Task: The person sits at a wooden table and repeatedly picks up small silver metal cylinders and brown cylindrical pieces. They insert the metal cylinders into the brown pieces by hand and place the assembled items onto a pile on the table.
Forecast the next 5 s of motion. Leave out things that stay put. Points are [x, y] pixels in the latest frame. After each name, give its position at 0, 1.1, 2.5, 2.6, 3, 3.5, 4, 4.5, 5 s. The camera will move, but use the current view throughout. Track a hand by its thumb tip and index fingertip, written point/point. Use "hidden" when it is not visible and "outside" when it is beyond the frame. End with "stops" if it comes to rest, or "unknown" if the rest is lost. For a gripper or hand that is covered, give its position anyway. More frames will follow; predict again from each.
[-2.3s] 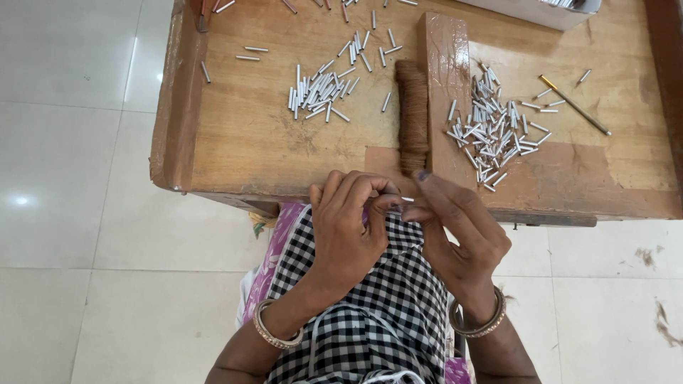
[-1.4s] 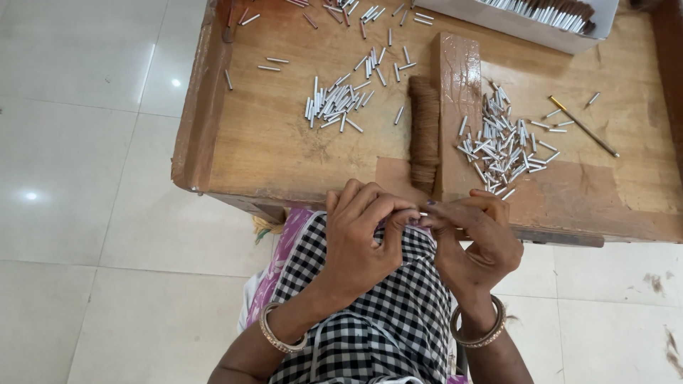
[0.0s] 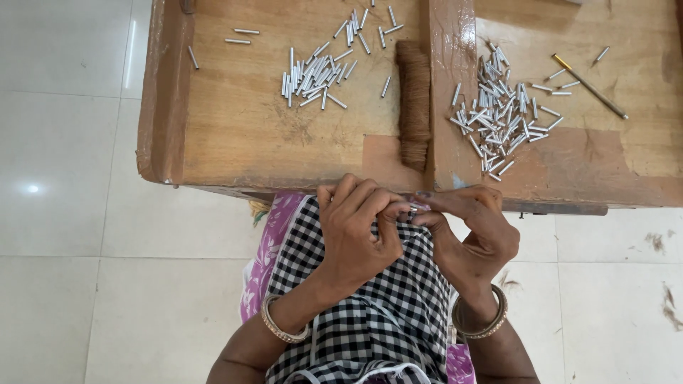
small silver metal tube: [336, 101] [336, 101] [336, 101] [336, 101] [336, 101] [370, 148] [408, 202] hidden hidden
left hand: [390, 201]/[395, 209] [409, 191]/[396, 148] [422, 192]/[420, 181] [422, 197]/[421, 187] [418, 205]/[414, 198] [352, 143]/[353, 133] [398, 195]/[393, 193] [357, 188]/[364, 188] [354, 188]/[360, 183]
right hand: [418, 209]/[429, 195] [476, 171]/[479, 163] [427, 204]/[447, 171] [444, 194]/[439, 183] [430, 200]/[429, 192] [434, 183]/[431, 185] [434, 196]/[430, 196] [423, 221]/[418, 206] [424, 234]/[426, 203]

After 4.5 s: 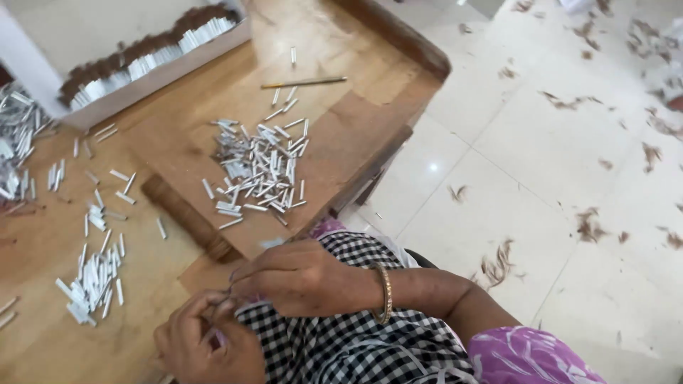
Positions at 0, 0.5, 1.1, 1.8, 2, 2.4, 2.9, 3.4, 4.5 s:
small silver metal tube: hidden hidden [217, 293] [220, 301] [228, 299] [236, 293] [239, 292] [238, 291] hidden
left hand: [216, 301]/[216, 299] [222, 296]/[220, 290] [218, 299]/[213, 295] [220, 300]/[217, 299] [226, 296]/[221, 298] [229, 295]/[234, 298] [228, 296]/[239, 302] [233, 298]/[237, 293] [208, 269]/[154, 243]
right hand: [268, 282]/[242, 287] [283, 287]/[243, 282] [231, 274]/[218, 284] [239, 269]/[226, 279] [255, 268]/[239, 276] [262, 262]/[247, 276] [259, 262]/[245, 266] [261, 281]/[245, 268] [240, 264]/[215, 235]

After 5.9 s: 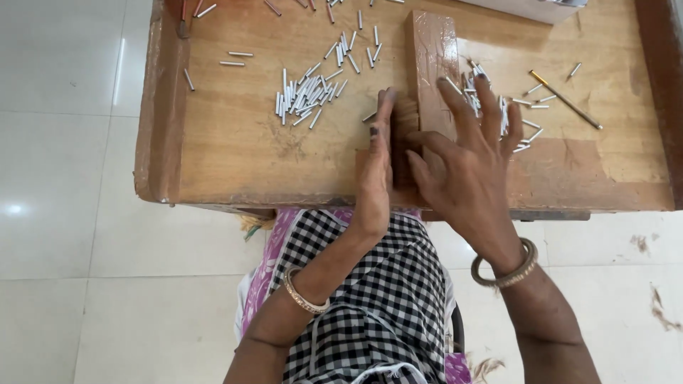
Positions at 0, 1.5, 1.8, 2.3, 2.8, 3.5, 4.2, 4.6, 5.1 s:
small silver metal tube: hidden hidden hidden hidden [324, 140] [409, 205] [400, 199] [402, 205] [408, 219]
left hand: [372, 131]/[387, 94] [406, 184]/[418, 159] [414, 199]/[411, 191] [402, 209]/[400, 203] [319, 139]/[314, 132] [397, 201]/[396, 198] [383, 193]/[386, 188] [386, 197]/[388, 197] [392, 209]/[394, 215]
right hand: [413, 158]/[416, 144] [436, 196]/[447, 197] [419, 215]/[439, 177] [424, 200]/[416, 193] [433, 198]/[421, 195] [438, 199]/[430, 201] [426, 203]/[416, 193] [428, 196]/[418, 198] [437, 216]/[423, 218]

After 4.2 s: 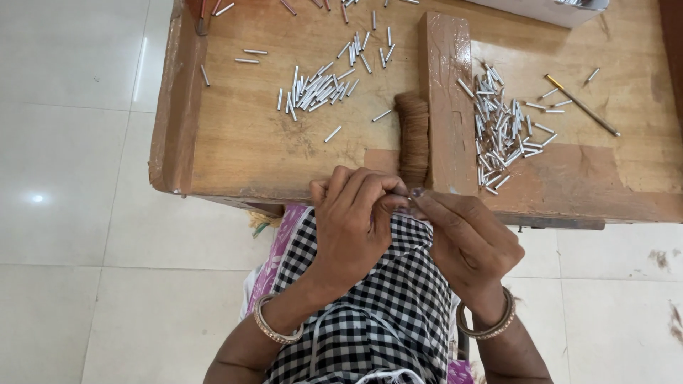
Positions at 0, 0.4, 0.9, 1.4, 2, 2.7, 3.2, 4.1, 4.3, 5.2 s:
small silver metal tube: [409, 198] [411, 205] [416, 219] hidden hidden hidden hidden hidden hidden hidden
small silver metal tube: [333, 133] [333, 133] [333, 133] [333, 133] [333, 133] [333, 133] [333, 133] [412, 206] [411, 202] [409, 218]
left hand: [392, 193]/[396, 188] [395, 196]/[397, 196] [400, 209]/[402, 215] [404, 203]/[394, 155] [411, 179]/[411, 162] [419, 207]/[420, 205] [370, 160]/[364, 148] [399, 197]/[397, 195] [394, 196]/[395, 192] [395, 207]/[396, 210]
right hand: [434, 203]/[425, 193] [436, 196]/[426, 198] [445, 217]/[431, 218] [420, 179]/[422, 175] [437, 195]/[442, 186] [458, 193]/[448, 196] [445, 193]/[433, 192] [440, 201]/[433, 200] [434, 203]/[427, 188] [434, 209]/[424, 211]

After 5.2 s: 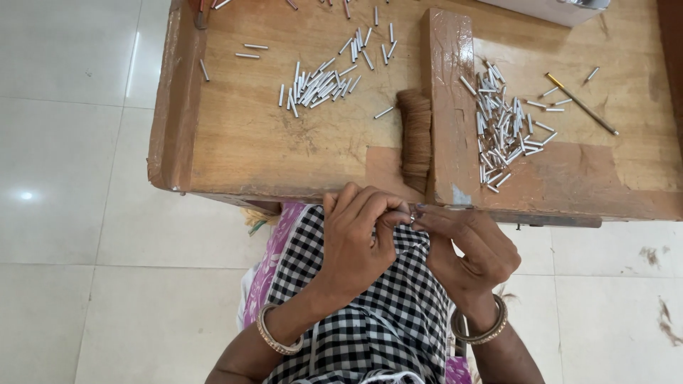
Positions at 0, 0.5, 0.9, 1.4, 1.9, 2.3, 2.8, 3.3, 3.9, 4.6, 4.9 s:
small silver metal tube: [384, 112] [384, 112] [384, 112] [384, 112] [384, 112] [407, 153] [438, 209] [430, 203] [422, 199] [417, 213] [424, 217]
left hand: [398, 207]/[399, 211] [401, 205]/[397, 160] [412, 183]/[411, 166] [428, 195]/[424, 189] [430, 213]/[426, 207] [395, 127]/[385, 110] [422, 203]/[425, 196] [404, 194]/[410, 189] [396, 195]/[403, 190] [402, 205]/[409, 204] [399, 211]/[411, 210]
right hand: [438, 210]/[427, 212] [420, 182]/[424, 178] [423, 180]/[427, 177] [444, 193]/[453, 189] [460, 196]/[450, 199] [473, 196]/[462, 190] [462, 213]/[458, 201] [450, 202]/[445, 191] [437, 206]/[437, 177] [439, 206]/[431, 212] [433, 213]/[436, 212]

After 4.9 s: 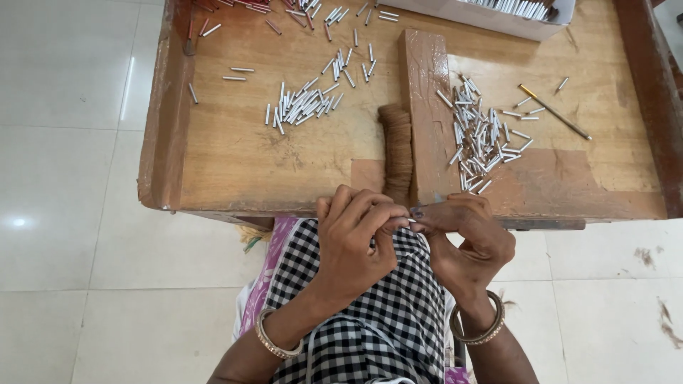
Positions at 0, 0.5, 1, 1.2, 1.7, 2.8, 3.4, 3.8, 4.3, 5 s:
left hand: [388, 216]/[399, 214] [389, 216]/[400, 223] [391, 217]/[394, 225] [389, 227]/[396, 232] [390, 222]/[377, 175] [412, 203]/[409, 197] [399, 223]/[394, 216] [308, 132]/[300, 125] [389, 215]/[389, 210] [379, 206]/[377, 204]
right hand: [422, 217]/[424, 216] [430, 217]/[425, 219] [429, 218]/[421, 218] [428, 224]/[419, 231] [406, 190]/[411, 186] [427, 199]/[439, 194] [412, 214]/[408, 205] [434, 206]/[423, 203] [417, 215]/[419, 215] [419, 213]/[413, 197]

